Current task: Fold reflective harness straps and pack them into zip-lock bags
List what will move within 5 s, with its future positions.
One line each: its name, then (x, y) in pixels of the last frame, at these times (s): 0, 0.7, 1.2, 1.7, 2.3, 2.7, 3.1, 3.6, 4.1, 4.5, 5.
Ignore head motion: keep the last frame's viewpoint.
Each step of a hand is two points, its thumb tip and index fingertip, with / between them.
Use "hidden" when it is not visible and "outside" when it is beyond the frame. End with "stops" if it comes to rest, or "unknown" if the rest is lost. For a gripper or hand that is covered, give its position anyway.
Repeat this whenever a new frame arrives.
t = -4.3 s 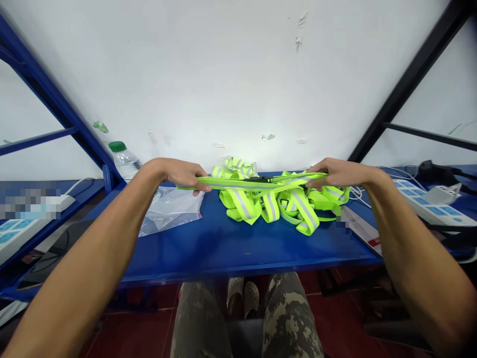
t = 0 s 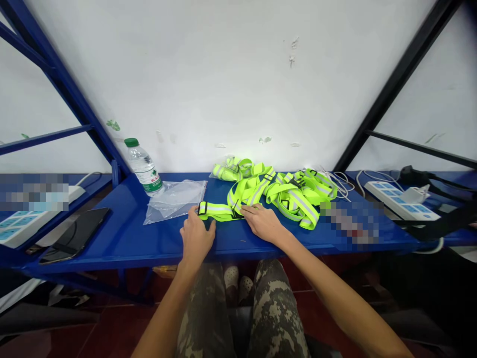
left hand: (213, 219)/(199, 208) (247, 217)/(249, 211) (254, 222)/(255, 214) (263, 225)/(259, 210) (262, 224)/(260, 208) (265, 228)/(263, 213) (261, 220)/(261, 216) (261, 221)/(258, 214) (257, 223)/(253, 213) (254, 224)/(251, 211) (248, 212)/(248, 213)
right hand: (246, 217)/(239, 211) (251, 223)/(246, 221) (260, 215)/(250, 209) (261, 211)/(258, 210) (247, 182)/(257, 176) (242, 166)/(249, 158) (238, 167)/(238, 163) (254, 209)/(251, 203) (260, 218)/(251, 212) (255, 227)/(252, 210) (249, 217)/(251, 212)

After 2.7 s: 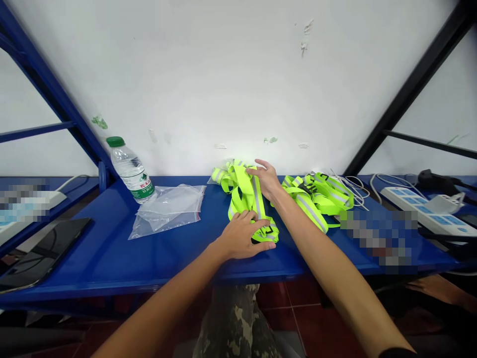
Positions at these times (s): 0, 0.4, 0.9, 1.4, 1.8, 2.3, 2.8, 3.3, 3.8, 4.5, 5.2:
left hand: (275, 246)/(270, 226) (270, 236)/(269, 229) (269, 235)/(265, 226) (265, 238)/(259, 225) (261, 239)/(256, 223) (254, 226)/(253, 225) (251, 214)/(245, 221) (246, 207)/(244, 218) (245, 208)/(248, 206) (244, 209)/(245, 201) (246, 207)/(247, 201)
right hand: (246, 170)/(253, 161) (241, 170)/(241, 165) (261, 221)/(257, 214) (268, 233)/(257, 224) (262, 244)/(257, 222) (255, 230)/(256, 223) (252, 218)/(253, 215) (251, 212)/(256, 220) (251, 212)/(248, 212) (252, 211)/(250, 216) (250, 231)/(248, 215)

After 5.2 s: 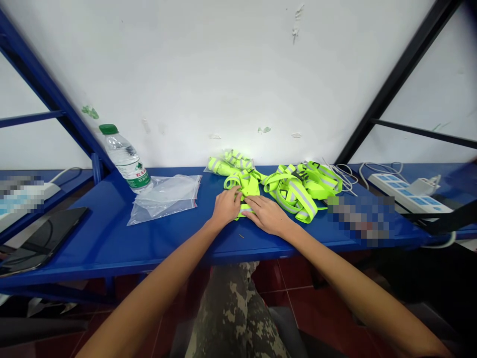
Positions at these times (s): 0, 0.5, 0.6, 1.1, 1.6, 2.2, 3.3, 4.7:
left hand: (240, 193)/(242, 188) (238, 198)/(242, 197) (238, 199)/(242, 194) (239, 190)/(240, 194) (235, 188)/(235, 198) (239, 185)/(236, 195) (243, 193)/(241, 198) (236, 183)/(234, 189)
right hand: (244, 214)/(243, 201) (244, 215)/(243, 201) (243, 220)/(242, 202) (245, 209)/(245, 206) (243, 198)/(248, 206) (246, 188)/(249, 201) stops

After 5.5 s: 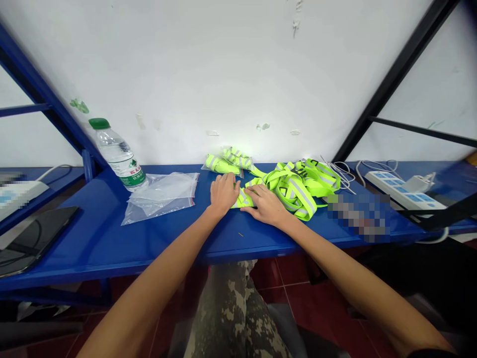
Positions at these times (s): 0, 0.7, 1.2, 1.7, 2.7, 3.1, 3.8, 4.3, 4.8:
neon yellow reflective harness: (243, 195) (244, 194) (239, 191) (242, 191) (240, 191) (236, 188) (232, 186) (243, 184) (241, 187)
clear zip-lock bag: (164, 192) (164, 192) (164, 192) (164, 192) (164, 192) (164, 192) (173, 187) (195, 182) (190, 180)
left hand: (238, 182)/(234, 183) (241, 179)/(234, 188) (237, 174)/(232, 181) (245, 201)/(240, 185) (237, 181)/(234, 180) (230, 173)/(227, 175) (205, 186)/(203, 168) (228, 187)/(225, 174) (221, 176)/(215, 168)
right hand: (240, 210)/(242, 192) (245, 189)/(245, 194) (243, 175)/(244, 186) (245, 171)/(245, 183) (238, 179)/(233, 170) (227, 198)/(227, 172) (227, 185)/(233, 180) (240, 175)/(239, 178) (237, 182)/(241, 180)

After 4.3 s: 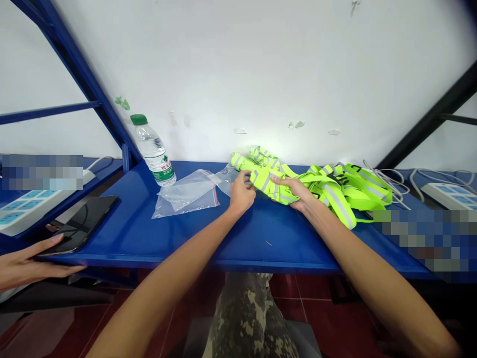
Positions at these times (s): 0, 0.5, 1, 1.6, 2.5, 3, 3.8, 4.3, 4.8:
neon yellow reflective harness: (272, 186) (269, 189) (266, 193) (264, 195) (268, 193) (269, 196) (272, 188) (274, 187) (273, 184)
clear zip-lock bag: (222, 180) (219, 178) (221, 176) (221, 175) (227, 176) (226, 173) (236, 170) (245, 164) (262, 170)
left hand: (255, 188)/(253, 173) (248, 176)/(243, 167) (252, 173)/(250, 167) (252, 171)/(249, 166) (256, 174)/(261, 172) (261, 177)/(267, 176) (259, 173)/(261, 171) (268, 179)/(271, 178) (283, 198)/(284, 184)
right hand: (270, 177)/(267, 179) (266, 183)/(270, 182) (255, 192)/(261, 190) (253, 195)/(251, 182) (258, 185)/(261, 185) (259, 187)/(260, 184) (265, 181)/(265, 177) (271, 175)/(273, 173) (274, 173)/(277, 178)

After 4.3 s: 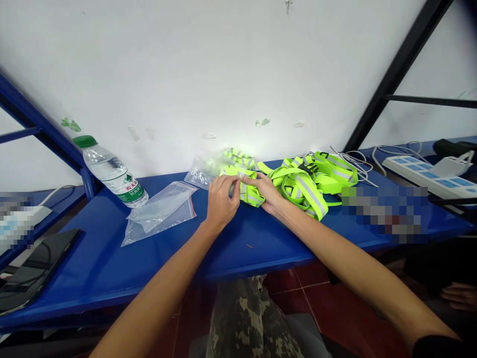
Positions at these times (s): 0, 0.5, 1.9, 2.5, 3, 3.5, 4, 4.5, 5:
neon yellow reflective harness: (247, 190) (246, 187) (232, 185) (234, 184) (229, 183) (227, 181) (229, 179) stops
clear zip-lock bag: (209, 173) (227, 176) (224, 178) (231, 178) (228, 180) (227, 182) (231, 183) stops
left hand: (239, 183)/(242, 182) (257, 199)/(255, 185) (230, 184)/(225, 181) (240, 191)/(233, 182) (236, 190)/(229, 180) (236, 194)/(233, 187) (230, 197)/(236, 193) (243, 205)/(244, 199) (221, 177)/(217, 179)
right hand: (241, 179)/(246, 175) (245, 176)/(250, 180) (244, 181)/(238, 182) (238, 181)/(244, 180) (238, 180)/(245, 185) (241, 188)/(242, 185) (250, 194)/(251, 193) (247, 192)/(252, 191) (246, 194)/(255, 189)

